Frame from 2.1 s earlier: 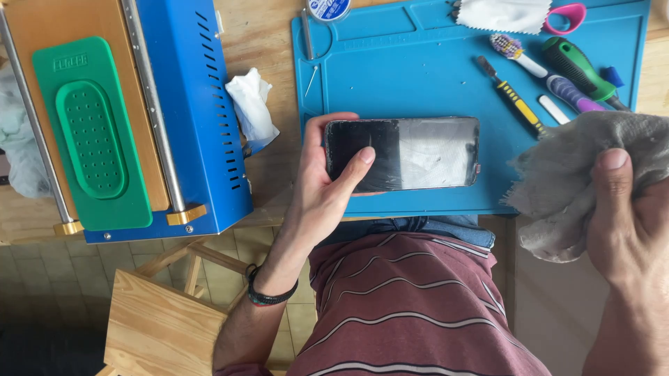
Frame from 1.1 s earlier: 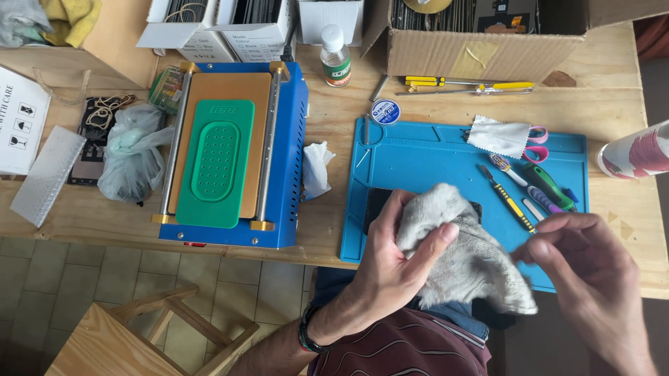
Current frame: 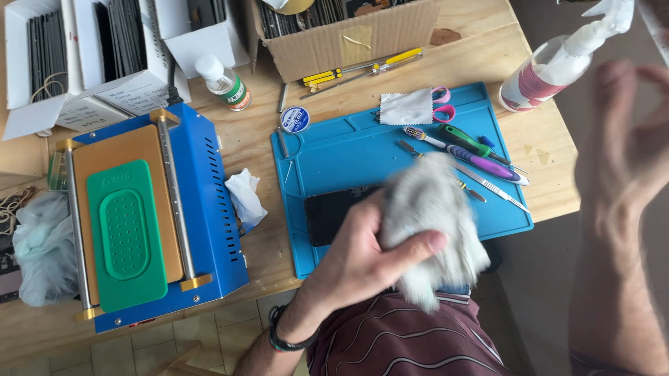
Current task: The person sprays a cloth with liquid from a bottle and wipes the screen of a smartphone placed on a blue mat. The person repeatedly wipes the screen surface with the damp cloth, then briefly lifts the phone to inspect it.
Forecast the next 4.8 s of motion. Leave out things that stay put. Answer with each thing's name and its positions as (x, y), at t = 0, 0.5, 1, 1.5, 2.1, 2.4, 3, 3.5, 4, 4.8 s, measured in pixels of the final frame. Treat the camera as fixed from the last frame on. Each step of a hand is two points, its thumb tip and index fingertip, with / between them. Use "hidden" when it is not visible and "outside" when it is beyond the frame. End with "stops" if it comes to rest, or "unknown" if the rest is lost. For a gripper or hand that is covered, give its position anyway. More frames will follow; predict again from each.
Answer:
gray cleaning cloth: (431, 225) (431, 132) (477, 114) (468, 111) (458, 108) (452, 111) (446, 102) (442, 105) (439, 112) (411, 105)
clear spray bottle with pink label: (549, 70) (585, 133) (500, 228) (487, 229) (488, 215) (481, 229) (491, 202) (486, 211) (478, 220) (541, 85)
left hand: (442, 241)/(438, 202) (423, 115)/(422, 104) (453, 97)/(449, 79) (445, 99)/(441, 86) (434, 99)/(430, 88) (428, 99)/(423, 85) (430, 103)/(425, 91) (424, 102)/(420, 95) (417, 102)/(413, 89) (364, 103)/(361, 87)
right hand: (613, 64)/(628, 72) (582, 97)/(614, 46) (566, 213)/(489, 208) (539, 217)/(471, 212) (525, 226)/(490, 164) (544, 215)/(466, 210) (510, 216)/(492, 158) (517, 218)/(472, 172) (522, 203)/(466, 179) (569, 72)/(606, 68)

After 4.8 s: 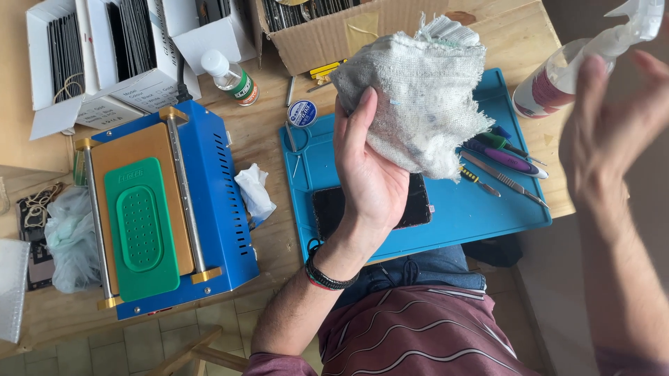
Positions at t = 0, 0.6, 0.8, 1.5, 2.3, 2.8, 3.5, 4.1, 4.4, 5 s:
gray cleaning cloth: (418, 99) (464, 108) (527, 95) (443, 159) (492, 226) (535, 224) (443, 210) stops
left hand: (368, 98)/(366, 80) (370, 182)/(356, 154) (340, 167)/(327, 158) (400, 123)/(378, 132) (477, 214)/(484, 205) (399, 258)/(402, 241) (406, 232)/(372, 174) stops
right hand: (597, 60)/(642, 54) (545, 94)/(518, 62) (612, 84)/(601, 28) (488, 139)/(507, 150) (501, 224)/(475, 184) (523, 200)/(506, 203) (441, 213)/(434, 203) (461, 230)/(429, 206) (466, 230)/(432, 207) (459, 223)/(426, 203)

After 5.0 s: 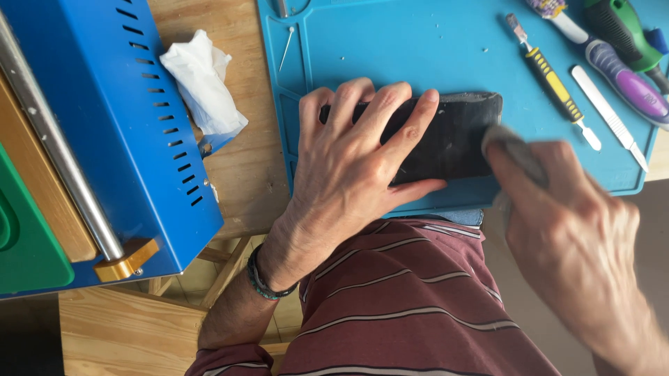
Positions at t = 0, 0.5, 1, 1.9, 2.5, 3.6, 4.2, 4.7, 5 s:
black smartphone: (414, 137) (411, 142) (424, 150) (401, 140) stops
gray cleaning cloth: (512, 159) (516, 162) (614, 202) (501, 176) (486, 160) (501, 184) (501, 184) (473, 153) (466, 146)
left hand: (442, 186)/(433, 94) (439, 190)/(432, 100) (426, 199)/(451, 115) (465, 203)/(465, 188) (465, 191)/(467, 182) (467, 184)/(461, 183) (473, 186)/(463, 183) (468, 187)/(466, 185) (467, 187)/(466, 184)
right hand: (534, 181)/(490, 144) (530, 195)/(494, 155) outside/(603, 176) (517, 173)/(488, 178) (522, 180)/(473, 165) (522, 189)/(483, 184) (533, 195)/(485, 184) (525, 169)/(459, 154) (516, 162)/(452, 148)

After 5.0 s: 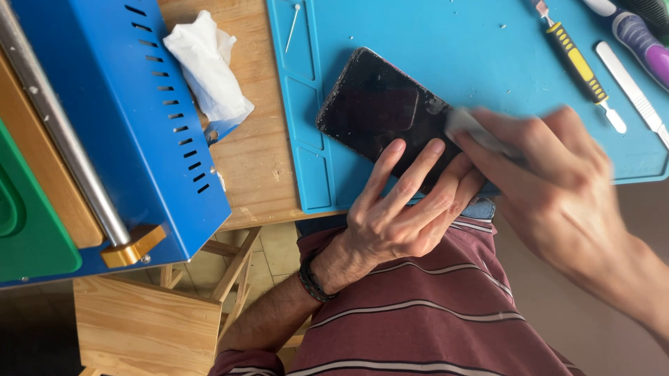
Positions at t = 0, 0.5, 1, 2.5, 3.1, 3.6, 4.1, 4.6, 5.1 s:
gray cleaning cloth: (476, 132) (485, 134) (474, 125) (472, 119) (504, 141) (522, 155) (458, 111) (460, 118) (483, 137)
left hand: (477, 174)/(476, 171) (473, 175)/(483, 168) (472, 175)/(470, 173) (462, 185)/(470, 171) (475, 179)/(472, 171) (476, 172)/(464, 171) (471, 186)/(478, 171) (460, 192)/(475, 169) (467, 184)/(472, 170)
right hand: (529, 147)/(461, 133) (527, 142)/(470, 133) (520, 138)/(459, 127) (482, 122)/(449, 115) (543, 140)/(479, 135) (576, 154)/(503, 155) (454, 110)/(444, 100) (464, 123)/(441, 116) (522, 124)/(461, 138)

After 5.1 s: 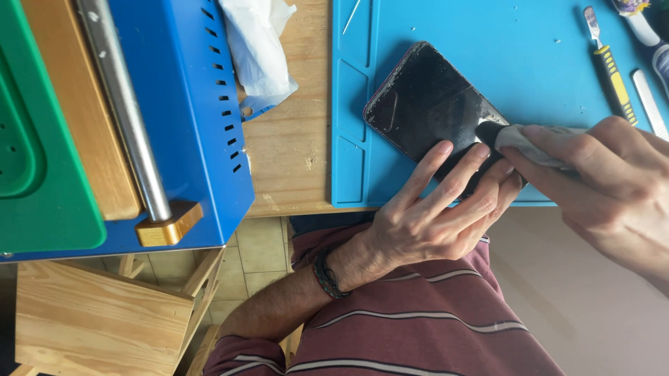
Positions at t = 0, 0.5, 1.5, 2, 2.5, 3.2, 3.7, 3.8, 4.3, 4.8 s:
gray cleaning cloth: (528, 143) (503, 120) (563, 169) (534, 143) (534, 134) (485, 80) (498, 104) (497, 94) (463, 66) (522, 122)
left hand: (513, 187)/(520, 174) (505, 196)/(519, 175) (522, 175)/(512, 174) (523, 179)/(523, 176) (526, 177)/(527, 171) (519, 182)/(518, 172) (504, 186)/(514, 166) (508, 189)/(520, 166) (503, 192)/(512, 168) (501, 196)/(514, 166)
right hand: (570, 134)/(506, 142) (546, 120)/(484, 116) (630, 178)/(547, 162) (588, 144)/(518, 136) (580, 139)/(513, 131) (493, 84)/(464, 71) (544, 108)/(478, 105) (518, 105)/(475, 87) (469, 77)/(443, 65) (537, 118)/(500, 114)

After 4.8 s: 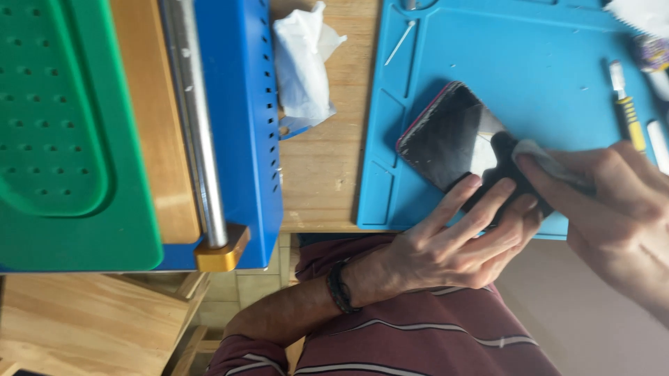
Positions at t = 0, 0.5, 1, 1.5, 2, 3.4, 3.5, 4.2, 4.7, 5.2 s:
gray cleaning cloth: (546, 163) (478, 88) (513, 123) (487, 98) (542, 152) (481, 86) (523, 130) (577, 192) (555, 168) (540, 153)
left hand: (526, 235)/(537, 206) (524, 231)/(540, 211) (529, 234)/(539, 211) (539, 224)/(537, 213) (533, 232)/(547, 208) (537, 224)/(537, 217) (530, 226)/(543, 209) (546, 215)/(546, 214) stops
right hand: (559, 160)/(525, 154) (481, 95)/(452, 84) (543, 135)/(491, 116) (491, 107)/(469, 86) (560, 151)/(521, 141) (502, 98)/(460, 71) (537, 140)/(499, 125) (626, 203)/(558, 183) (598, 176)/(537, 155) (541, 155)/(534, 131)

